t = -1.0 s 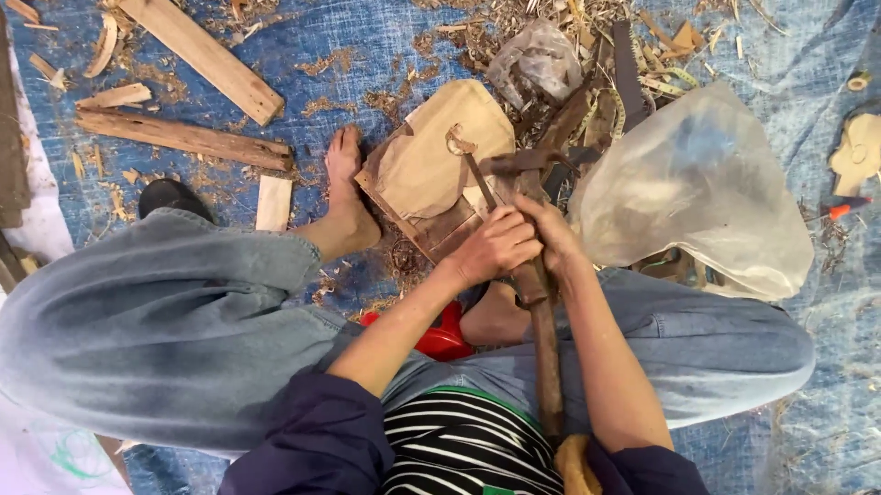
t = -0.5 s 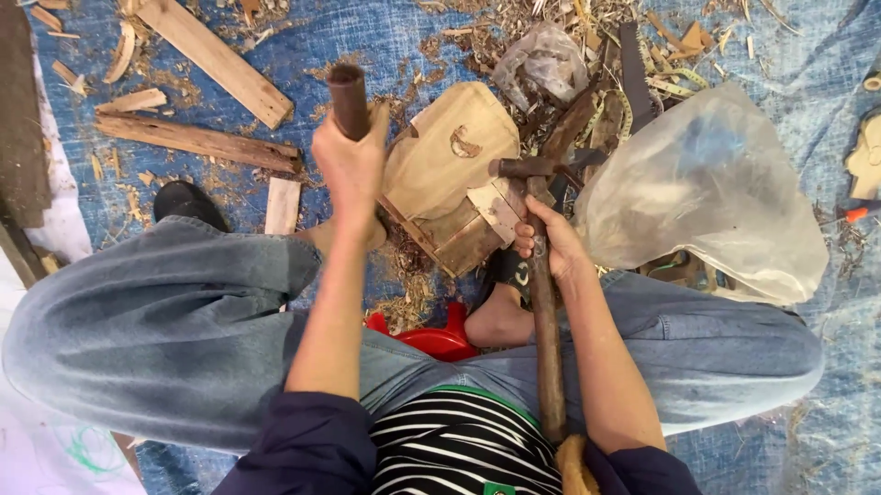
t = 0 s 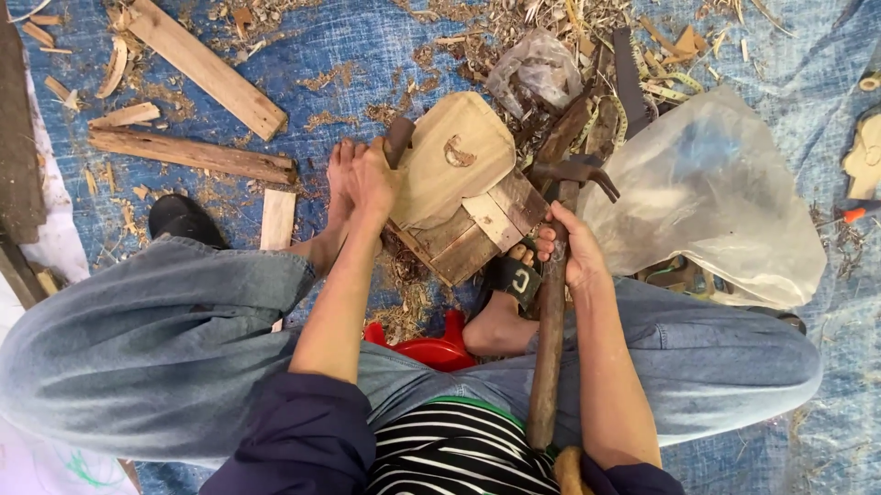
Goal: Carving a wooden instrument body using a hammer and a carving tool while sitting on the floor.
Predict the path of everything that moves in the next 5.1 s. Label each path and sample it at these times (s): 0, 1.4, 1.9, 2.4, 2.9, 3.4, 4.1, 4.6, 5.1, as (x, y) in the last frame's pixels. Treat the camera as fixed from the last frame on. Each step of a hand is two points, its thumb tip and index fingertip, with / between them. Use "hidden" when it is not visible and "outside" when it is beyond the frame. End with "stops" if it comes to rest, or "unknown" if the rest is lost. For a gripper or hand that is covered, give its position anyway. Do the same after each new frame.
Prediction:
pale wooden instrument body: (447, 158) (436, 174) (436, 174) (436, 174) (436, 174) (436, 174) (442, 185) stops
wooden-handled carving chisel: (388, 154) (526, 210) (524, 208) (489, 227) (475, 222) (479, 230) (523, 231) (528, 222) (523, 202)
claw hammer with long wooden handle: (553, 289) (555, 292) (556, 295) (560, 259) (558, 252) (541, 259) stops
left hand: (400, 162)/(386, 149) (584, 201)/(561, 210) (577, 195)/(553, 207) (532, 213)/(512, 228) (508, 214)/(493, 224) (508, 226)/(497, 237) (400, 217)/(392, 206) (403, 194)/(382, 188) (435, 206)/(405, 199)
right hand: (555, 200)/(549, 215) (557, 210)/(555, 218) (557, 219)/(558, 221) (571, 181)/(557, 186) (549, 205)/(551, 211) (546, 240)/(556, 205) (515, 225)/(509, 200) (540, 201)/(531, 185) (513, 185)/(503, 168)

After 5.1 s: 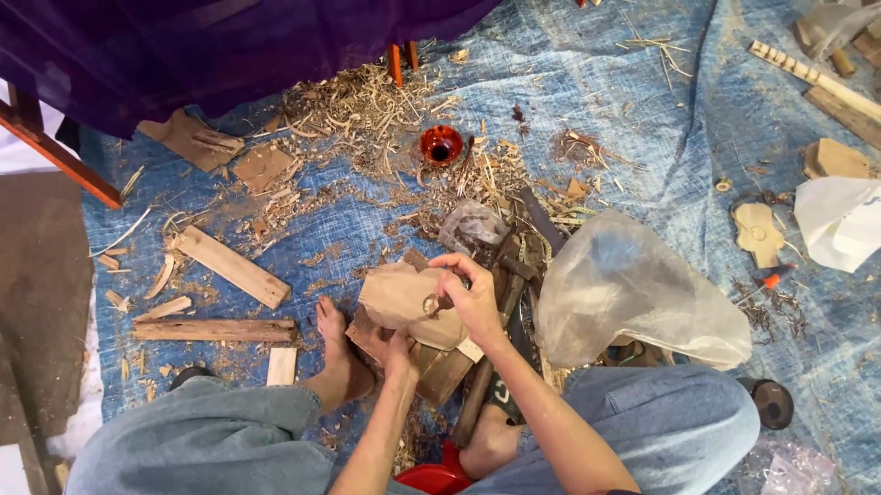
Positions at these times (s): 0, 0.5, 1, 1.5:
pale wooden instrument body: (413, 304) (412, 298) (411, 280) (411, 280)
wooden-handled carving chisel: (450, 287) (446, 281) (439, 266) (417, 260)
left hand: (404, 324)/(379, 324) (404, 314)/(377, 321) (440, 283)/(413, 237) (445, 261)/(440, 243)
right hand: (440, 276)/(430, 266) (434, 267)/(424, 256) (439, 226)/(428, 213) (504, 275)/(515, 268)

